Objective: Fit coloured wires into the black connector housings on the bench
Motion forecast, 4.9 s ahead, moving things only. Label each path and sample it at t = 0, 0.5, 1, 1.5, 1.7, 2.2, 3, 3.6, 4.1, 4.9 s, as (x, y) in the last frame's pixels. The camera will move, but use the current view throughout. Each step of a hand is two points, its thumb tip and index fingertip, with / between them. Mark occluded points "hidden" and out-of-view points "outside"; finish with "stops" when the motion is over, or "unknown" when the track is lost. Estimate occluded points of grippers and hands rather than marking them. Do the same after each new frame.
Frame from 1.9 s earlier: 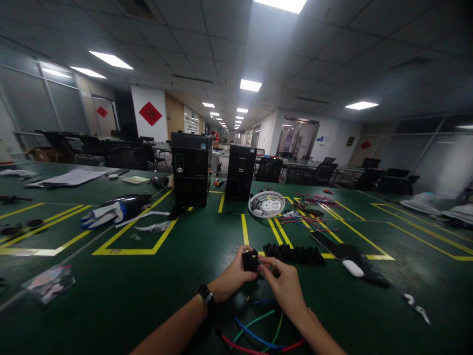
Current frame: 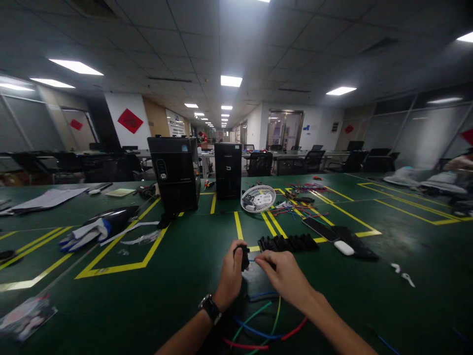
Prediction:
black connector housing: (243, 257) (227, 245) (240, 257) (229, 243) stops
black connector housing: (266, 244) (266, 244) (266, 244) (266, 244) (266, 243) (254, 250) (257, 255) stops
blue wire: (253, 260) (286, 296) (268, 295) stops
blue wire: (387, 343) (387, 343) (366, 320) (352, 304) (312, 269) (267, 259) (291, 256) (293, 256) (295, 258) (271, 266)
left hand: (240, 246)/(247, 246) (219, 234)/(224, 238) (242, 248)/(246, 242) (262, 243)/(257, 232) (271, 251)/(265, 239) (265, 263)/(252, 242) (264, 266)/(258, 243) (266, 265)/(260, 244) (266, 268)/(261, 247) (253, 243)/(256, 242)
right hand: (256, 260)/(249, 266) (248, 300)/(238, 293) unknown

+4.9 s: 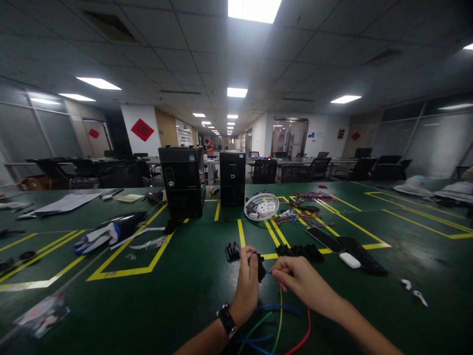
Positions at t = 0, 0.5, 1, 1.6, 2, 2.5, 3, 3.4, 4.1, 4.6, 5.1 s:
black connector housing: (259, 266) (247, 238) (249, 243) (248, 246) stops
black connector housing: (284, 251) (284, 251) (284, 251) (284, 251) (286, 250) (259, 278) (261, 280) (255, 274) (259, 273) stops
blue wire: (272, 274) (299, 282) (302, 289) (302, 289) (301, 299) hidden hidden hidden hidden hidden hidden
long green-yellow wire: (281, 319) (281, 319) (281, 319) (288, 306) (293, 297) (444, 332) (430, 328) (378, 327) (294, 327) (297, 319) (319, 319)
bunch of coloured wires: (266, 335) (266, 335) (266, 335) (266, 335) (285, 329) (405, 333) (392, 325) (337, 305) stops
left hand: (256, 251)/(259, 251) (240, 222)/(244, 229) (249, 231)/(249, 238) (276, 241)/(274, 231) (294, 263)/(289, 246) (271, 290)/(265, 265) (273, 292)/(261, 268) (269, 288)/(255, 256) (259, 281)/(262, 259) (259, 286)/(262, 259) (262, 288)/(263, 259)
right hand: (271, 266)/(275, 280) (259, 304)/(250, 303) (303, 281)/(294, 276) outside/(265, 305) outside/(255, 349) (379, 339)/(364, 330) (345, 312)/(341, 312) (346, 284)/(344, 283) (260, 270)/(266, 275) (263, 274)/(264, 275) (263, 274)/(266, 276)

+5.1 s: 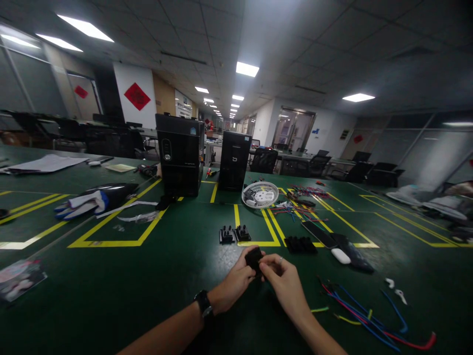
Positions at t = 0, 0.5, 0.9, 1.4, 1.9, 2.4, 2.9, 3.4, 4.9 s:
black connector housing: (254, 259) (253, 259) (255, 262) (250, 261) (247, 255) (238, 225) (267, 233) (258, 232) (257, 231)
black connector housing: (293, 244) (293, 244) (293, 244) (293, 244) (293, 244) (293, 244) (293, 244) (293, 244) (254, 252)
long green-yellow wire: (310, 312) (283, 309) (310, 308) (305, 300) (298, 293) (290, 302) (271, 286) (257, 308) (257, 308)
bunch of coloured wires: (366, 319) (366, 319) (366, 319) (366, 319) (366, 319) (366, 319) (366, 319) (381, 310) (361, 316)
left hand: (256, 276)/(260, 248) (256, 276)/(258, 247) (259, 277)/(257, 245) (251, 256)/(254, 243) (238, 243)/(242, 232) (226, 212)/(231, 205) (270, 218)/(270, 226) (274, 224)/(271, 217) (257, 260)/(254, 239)
right hand: (260, 263)/(261, 265) (259, 262)/(259, 266) (259, 262)/(268, 265) (255, 266)/(257, 281) (255, 269)/(254, 286) (252, 279)/(250, 298) (240, 314)/(237, 302) (351, 307)/(340, 297) (268, 258)/(263, 251)

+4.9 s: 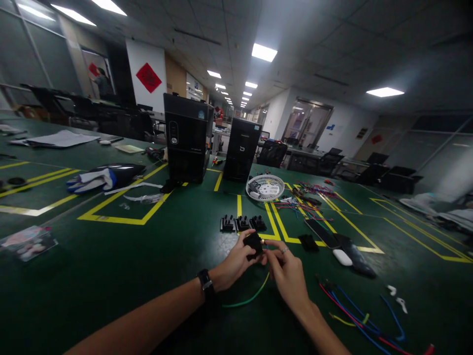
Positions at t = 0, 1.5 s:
left hand: (256, 252)/(255, 230) (263, 255)/(265, 242)
right hand: (267, 250)/(263, 243) (267, 264)/(259, 253)

